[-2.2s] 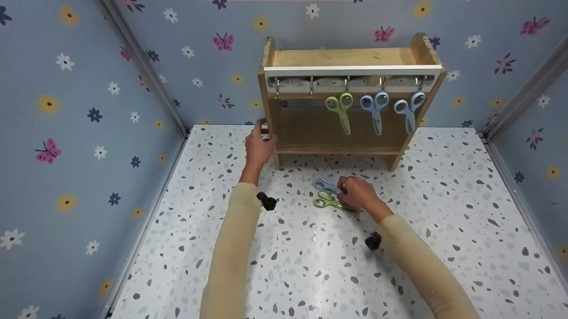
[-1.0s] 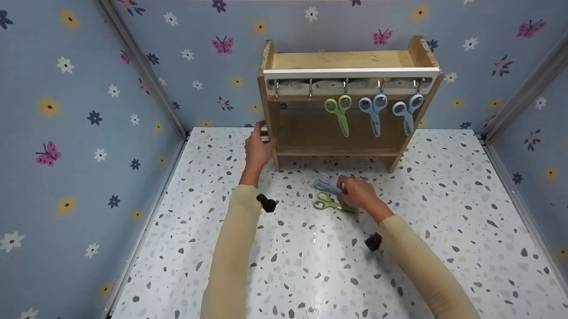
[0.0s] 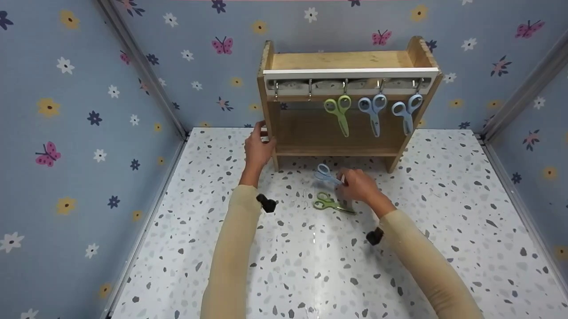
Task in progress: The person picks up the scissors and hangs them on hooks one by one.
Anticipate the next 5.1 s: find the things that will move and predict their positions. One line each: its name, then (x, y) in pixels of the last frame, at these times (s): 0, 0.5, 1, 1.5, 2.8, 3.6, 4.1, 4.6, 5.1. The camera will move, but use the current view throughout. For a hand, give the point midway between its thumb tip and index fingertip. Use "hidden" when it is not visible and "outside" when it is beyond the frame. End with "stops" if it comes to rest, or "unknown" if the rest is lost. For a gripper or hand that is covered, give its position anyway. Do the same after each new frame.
light blue scissors: (333, 178) (332, 172) (332, 167) (331, 162) (325, 155) (321, 146) (318, 138) (317, 132) (316, 125)
right hand: (333, 180) (332, 174) (332, 170) (333, 165) (329, 158) (326, 149) (322, 142) (321, 136) (321, 130)

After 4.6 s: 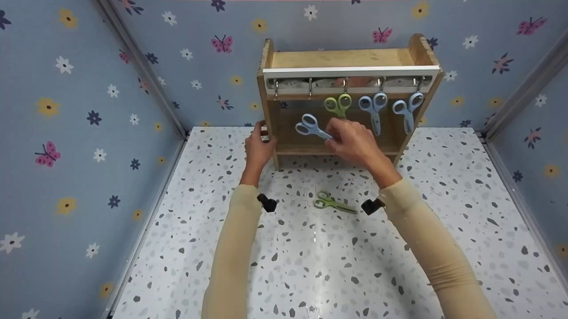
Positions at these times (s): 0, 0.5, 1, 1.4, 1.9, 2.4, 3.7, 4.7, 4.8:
light blue scissors: (317, 131) (316, 124) (315, 118) (315, 116) (315, 113) (314, 115) (313, 115) (308, 113) (308, 113)
right hand: (321, 135) (321, 129) (320, 123) (318, 122) (317, 121) (315, 122) (315, 128) (307, 128) (307, 127)

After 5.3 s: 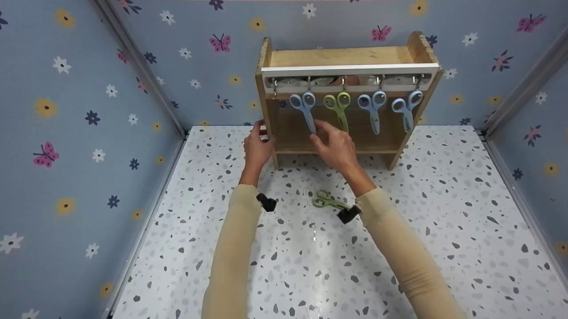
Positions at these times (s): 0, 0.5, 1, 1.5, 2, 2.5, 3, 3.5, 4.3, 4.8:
right hand: (306, 126) (308, 130) (309, 134) (311, 137) (312, 141) (315, 147) (320, 153) (322, 160) (324, 171) (324, 178)

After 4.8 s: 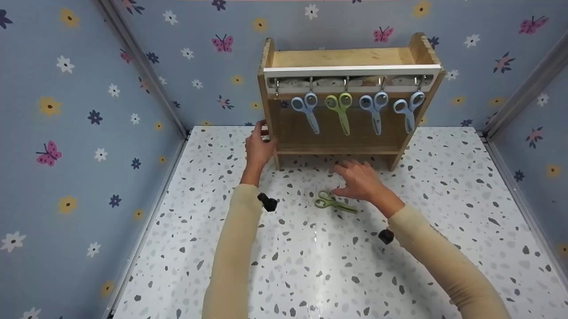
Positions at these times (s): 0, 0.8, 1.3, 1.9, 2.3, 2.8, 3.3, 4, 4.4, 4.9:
right hand: (325, 179) (326, 189) (328, 195) (330, 200) (332, 201) (334, 201) stops

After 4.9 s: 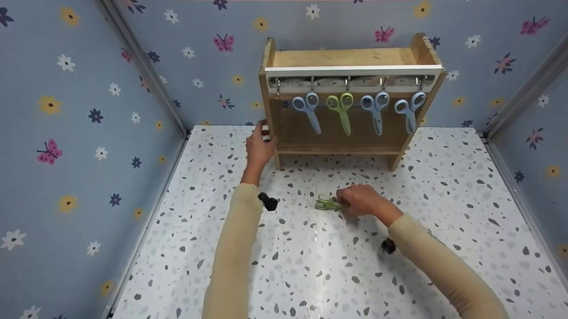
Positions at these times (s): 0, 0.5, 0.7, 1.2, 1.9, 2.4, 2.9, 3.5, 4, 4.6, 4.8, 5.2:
green scissors: (335, 205) (334, 200) (334, 198) (334, 189) (333, 179) (329, 171) (325, 164) (319, 156) (314, 152) (307, 141) (304, 138) (300, 133)
right hand: (337, 203) (337, 198) (337, 197) (336, 190) (334, 181) (332, 173) (328, 165) (323, 159) (318, 155) (309, 146) (307, 142) (304, 138)

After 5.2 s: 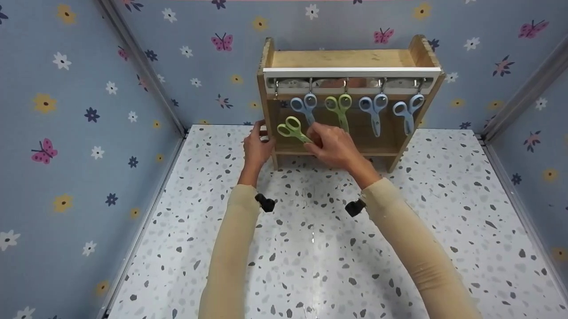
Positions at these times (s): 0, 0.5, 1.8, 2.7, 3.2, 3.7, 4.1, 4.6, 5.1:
green scissors: (298, 134) (292, 126) (283, 117) (283, 116) (279, 116) stops
right hand: (302, 139) (295, 132) (284, 123) (286, 126) (284, 129) (279, 130) (276, 128) (279, 127) (284, 126)

